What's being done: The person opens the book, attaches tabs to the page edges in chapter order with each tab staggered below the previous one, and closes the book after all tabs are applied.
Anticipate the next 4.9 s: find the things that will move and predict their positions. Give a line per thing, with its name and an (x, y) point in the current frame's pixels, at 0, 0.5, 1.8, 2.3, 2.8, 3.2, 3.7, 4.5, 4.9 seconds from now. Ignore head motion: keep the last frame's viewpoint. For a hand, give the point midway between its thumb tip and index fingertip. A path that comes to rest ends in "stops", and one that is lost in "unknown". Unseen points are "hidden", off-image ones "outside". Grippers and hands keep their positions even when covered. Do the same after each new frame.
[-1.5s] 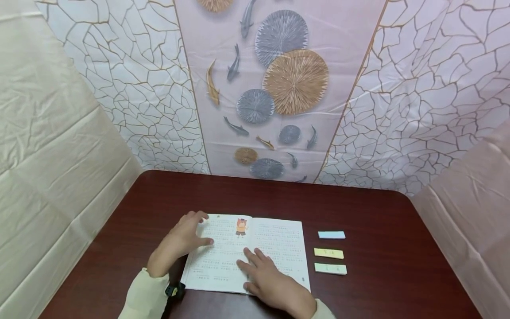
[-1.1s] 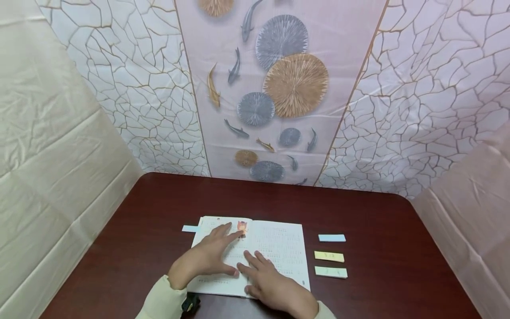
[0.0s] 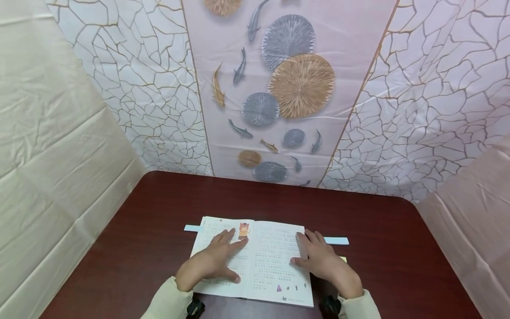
right hand: (298, 244) (300, 238) (261, 247) (245, 261) (247, 269) (244, 274) (246, 274) (282, 246) (299, 238)

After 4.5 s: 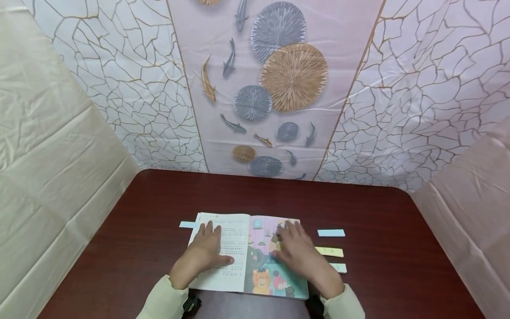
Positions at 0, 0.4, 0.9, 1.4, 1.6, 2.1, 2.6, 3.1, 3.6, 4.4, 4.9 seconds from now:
left hand: (231, 242) (231, 242) (230, 242) (231, 242) (234, 243) (226, 218) (217, 237) (211, 242) (226, 236) (235, 243) (236, 244)
right hand: (279, 241) (295, 233) (294, 235) (296, 211) (279, 229) (252, 256) (251, 262) (253, 269) (251, 268) (284, 237) (300, 236)

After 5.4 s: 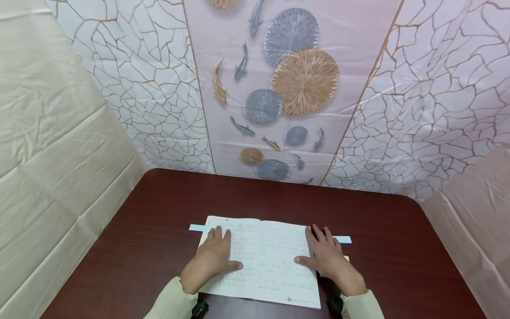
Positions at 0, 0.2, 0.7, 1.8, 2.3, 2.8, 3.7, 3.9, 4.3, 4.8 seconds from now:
left hand: (241, 247) (241, 247) (241, 247) (225, 225) (215, 241) (215, 244) (254, 259) (257, 260) (256, 263) (256, 264)
right hand: (305, 241) (305, 241) (299, 233) (251, 263) (252, 267) (252, 269) (253, 269) (254, 268) (254, 269) (281, 249)

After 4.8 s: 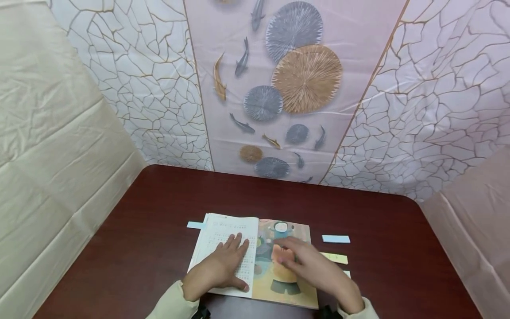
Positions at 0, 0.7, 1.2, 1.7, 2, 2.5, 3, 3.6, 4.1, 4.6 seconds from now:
yellow sticky tab pad: (334, 258) (333, 257) (332, 257) (305, 249) (278, 265) (272, 271) stops
right hand: (279, 249) (332, 256) (333, 256) (306, 251) (281, 265) (276, 271) (275, 271) (281, 271) (273, 267) (275, 268)

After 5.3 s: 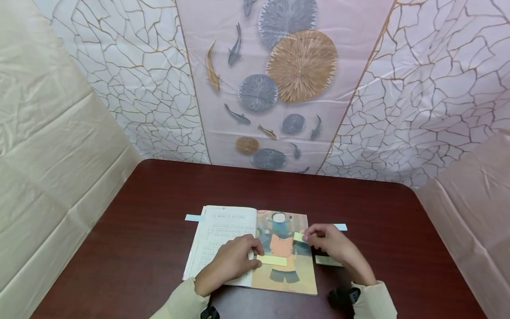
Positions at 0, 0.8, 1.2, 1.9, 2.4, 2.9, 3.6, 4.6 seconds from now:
yellow sticky tab pad: (272, 260) (272, 260) (272, 260) (272, 259) (272, 260) (272, 260) (270, 261) (283, 254)
single yellow sticky tab: (307, 237) (315, 241) stops
left hand: (268, 260) (268, 260) (268, 260) (268, 260) (268, 261) (268, 261) (267, 261) (259, 247)
right hand: (308, 238) (316, 241) (315, 241) (315, 241) (313, 243) (315, 242) (275, 263) (287, 255)

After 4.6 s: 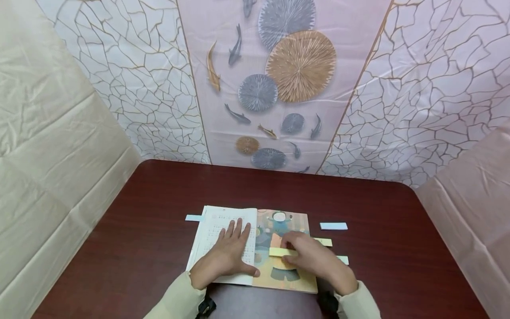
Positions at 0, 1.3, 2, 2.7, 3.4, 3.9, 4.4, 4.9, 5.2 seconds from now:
yellow sticky tab pad: (284, 253) (342, 239) stops
single yellow sticky tab: (318, 241) (318, 241) (314, 238) (310, 235) (251, 219) (208, 208) (197, 218) (197, 231) hidden
right hand: (288, 253) (340, 231) (300, 228) (301, 226) (278, 227) (253, 245) (253, 251) (253, 255) (254, 255)

